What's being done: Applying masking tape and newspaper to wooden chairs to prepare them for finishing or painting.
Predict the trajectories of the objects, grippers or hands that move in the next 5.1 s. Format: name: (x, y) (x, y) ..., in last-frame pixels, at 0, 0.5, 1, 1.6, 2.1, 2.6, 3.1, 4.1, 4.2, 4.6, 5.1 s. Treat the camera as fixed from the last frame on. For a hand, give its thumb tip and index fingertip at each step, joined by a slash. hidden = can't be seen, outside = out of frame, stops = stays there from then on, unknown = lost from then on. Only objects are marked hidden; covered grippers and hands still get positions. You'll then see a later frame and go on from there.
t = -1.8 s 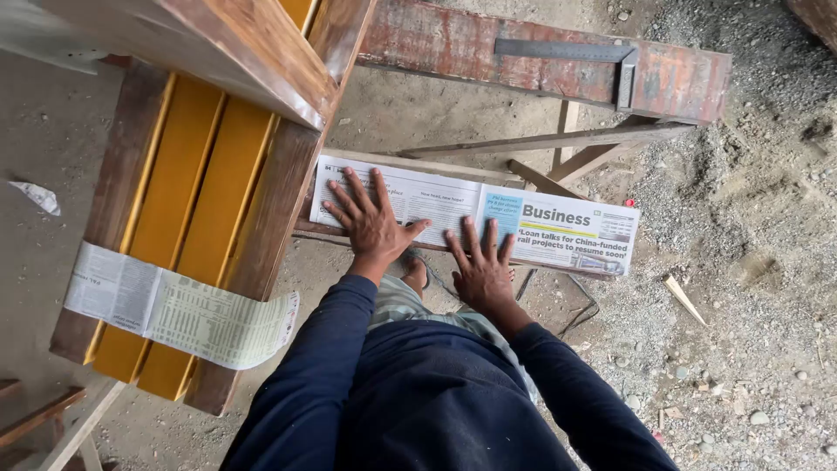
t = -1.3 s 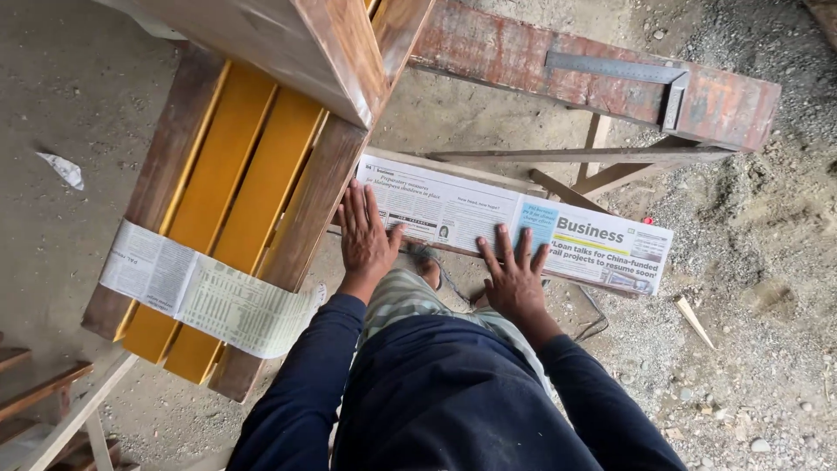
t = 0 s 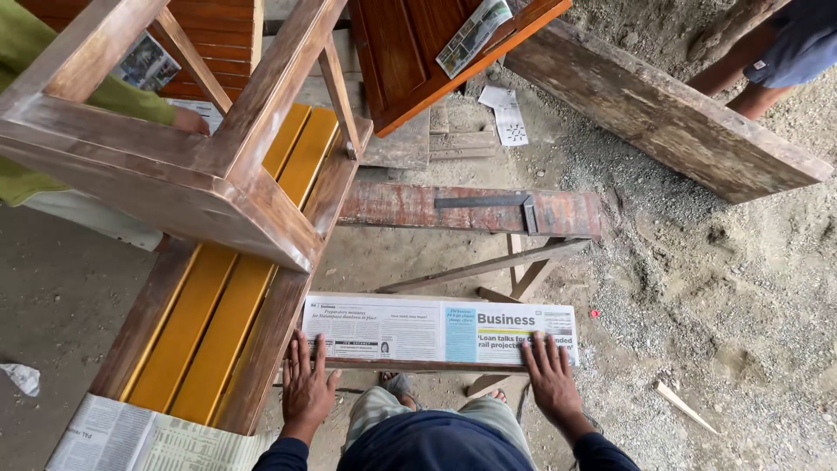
newspaper strip with blue box: (441, 330) (442, 351) (451, 333) (449, 335) (472, 335) (492, 339) (490, 333) (478, 334) (478, 333) (476, 334) (472, 339)
metal try square: (501, 203) (501, 203) (501, 203) (497, 208) (551, 206) (688, 317) (644, 334) (596, 328) (595, 328) (593, 322) (594, 321)
left hand: (336, 369)/(320, 330) (313, 358)/(313, 352) (331, 307)/(322, 292) (548, 355)/(539, 351) (571, 370)/(569, 367) (579, 363)/(568, 362) (573, 361)/(562, 360) (583, 319)/(531, 318) (583, 315)/(529, 318) stops
right hand: (538, 372)/(524, 340) (578, 382)/(571, 371) (578, 320)/(579, 317) (559, 244)/(530, 219) (578, 242)/(572, 236) (705, 267)/(699, 273) (657, 289)/(653, 295) (601, 289)/(594, 296) (600, 286)/(593, 294) (593, 274)/(591, 285) (587, 276)/(595, 286)

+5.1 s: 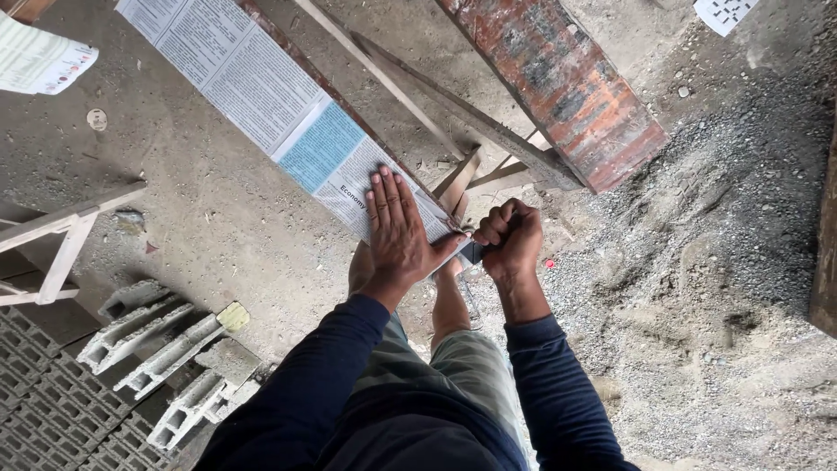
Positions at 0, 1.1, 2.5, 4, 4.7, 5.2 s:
newspaper strip with blue box: (298, 131) (295, 130) (281, 116) (287, 109) (296, 125) (291, 122)
metal try square: (473, 250) (468, 223) (435, 172) (386, 130) (360, 98) (340, 88)
left hand: (464, 235)/(391, 174) (402, 166)/(325, 129) (393, 164)/(322, 124) (329, 77)/(263, 49) (243, 6)/outside (244, 7)/outside
right hand: (520, 205)/(511, 222) (498, 176)/(484, 190) (447, 109)/(437, 121) (407, 49)/(398, 63) (361, 25)/(352, 39) (347, 1)/(341, 15)

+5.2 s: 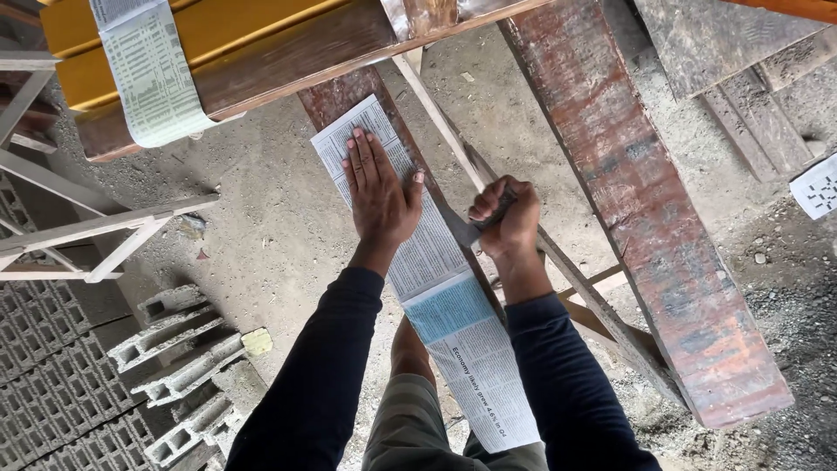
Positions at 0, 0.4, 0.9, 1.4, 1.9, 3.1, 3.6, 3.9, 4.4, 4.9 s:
newspaper strip with blue box: (429, 277) (430, 276) (432, 277) (432, 274) (434, 273) (446, 272) (124, 233) (40, 62) outside (136, 2)
metal try square: (467, 232) (453, 207) (450, 198) (448, 183) (490, 189) (646, 192) stops
newspaper strip with yellow-green table: (146, 65) (146, 65) (146, 65) (146, 65) (146, 65) (146, 65) (146, 65) outside outside outside
left hand: (419, 170)/(365, 133) (422, 169)/(366, 133) (408, 149)/(375, 101) (408, 140)/(375, 97) (405, 142)/(365, 99) (363, 183)/(354, 187) (71, 164)/(72, 138) outside outside outside
right hand: (511, 183)/(504, 198) (496, 154)/(485, 168) (493, 149)/(485, 162) (500, 138)/(495, 152) (587, 150)/(575, 176) (516, 346)/(531, 319) (251, 263)/(253, 188) (65, 133)/(69, 42) (94, 12)/outside outside

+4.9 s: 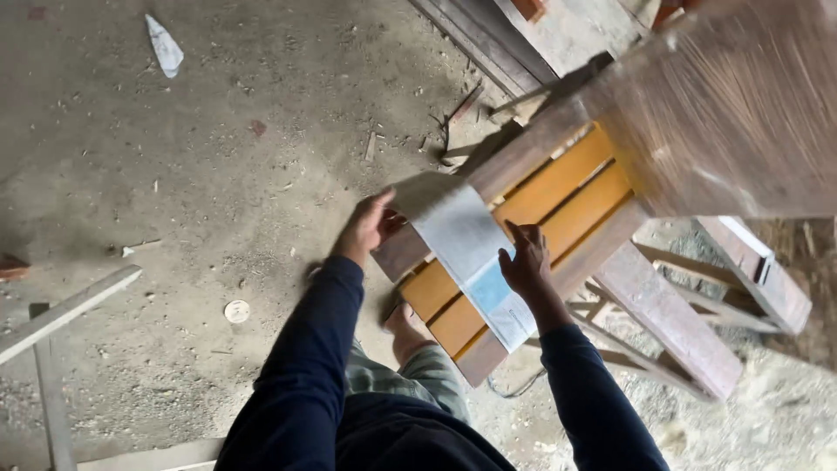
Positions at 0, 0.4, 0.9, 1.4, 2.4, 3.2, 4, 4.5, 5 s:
newspaper strip with blue box: (471, 255) (461, 251) (471, 239) (441, 192) outside outside outside outside outside
newspaper strip with yellow-green table: (383, 163) (382, 179) (403, 235) (258, 184) outside outside outside stops
left hand: (395, 187)/(400, 194) (404, 190)/(358, 163) (349, 183)/(353, 184) (38, 48)/(39, 45) outside outside outside outside outside
right hand: (500, 252)/(507, 222) (432, 171)/(464, 139) (469, 157)/(467, 151) (427, 95)/(425, 88) outside outside outside outside outside

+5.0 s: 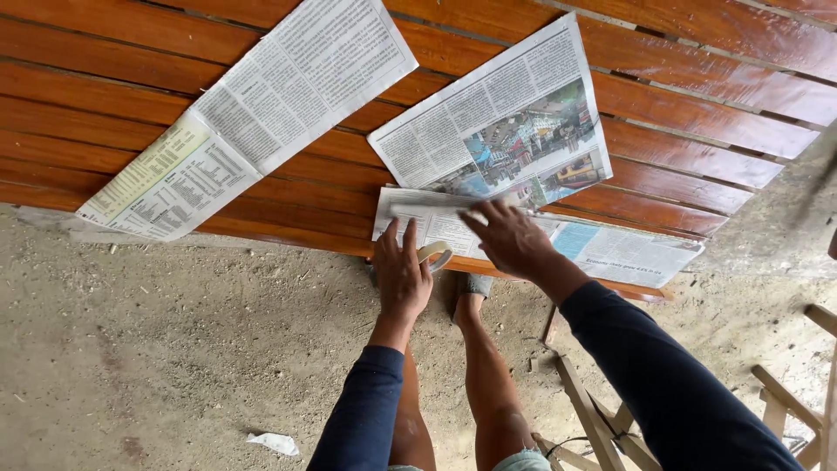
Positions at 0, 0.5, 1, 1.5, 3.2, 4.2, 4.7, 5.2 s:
newspaper strip with yellow-green table: (242, 131) (242, 131) (242, 131) (242, 131) (242, 131) (242, 131) (242, 131) (321, 169)
folded newspaper page with photos: (500, 120) (500, 126) (492, 138) (483, 147) (105, 147) (183, 205) (172, 208) outside
roll of masking tape: (433, 256) (441, 242) (422, 231) (421, 235) hidden (435, 234) stops
left hand: (424, 255)/(410, 220) (434, 241)/(418, 227) (426, 245)/(395, 226) (425, 245)/(396, 227) outside (223, 306)/(203, 289) (181, 251)/(169, 246) (41, 151)/(38, 145)
right hand: (477, 242)/(463, 205) (563, 173)/(614, 144) (553, 195)/(593, 166) (573, 168)/(582, 161) unknown

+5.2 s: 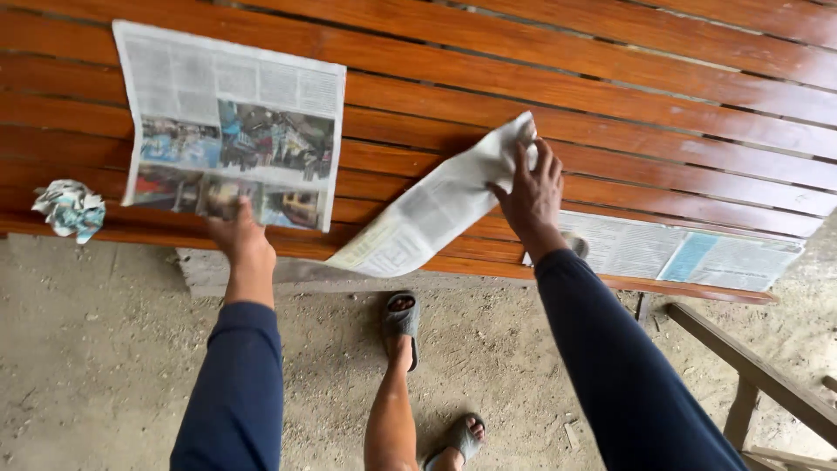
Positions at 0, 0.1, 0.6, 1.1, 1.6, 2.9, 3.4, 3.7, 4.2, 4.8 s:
newspaper strip with yellow-green table: (432, 209) (438, 214) (488, 222) (515, 212) (558, 212) (454, 208) (466, 206) stops
folded newspaper page with photos: (233, 131) (229, 123) (237, 165) stops
roll of masking tape: (573, 246) (573, 246) (573, 246) (573, 246) (573, 246) (471, 238) (413, 235) stops
left hand: (242, 201)/(230, 198) (263, 201)/(241, 208) (426, 270)/(409, 251) (429, 200)/(429, 198) (560, 235)/(566, 218) (463, 228)/(465, 222) (478, 222)/(487, 199) (484, 211)/(497, 177) (484, 220)/(499, 180) (479, 207)/(500, 174)
right hand: (486, 190)/(520, 135) (499, 185)/(523, 146) (563, 202)/(578, 197) (658, 220)/(694, 199) (690, 244)/(766, 217) (533, 278)/(523, 233) (511, 223)/(530, 178) (509, 201)/(518, 176) (508, 180)/(513, 181) (510, 212)/(512, 183)

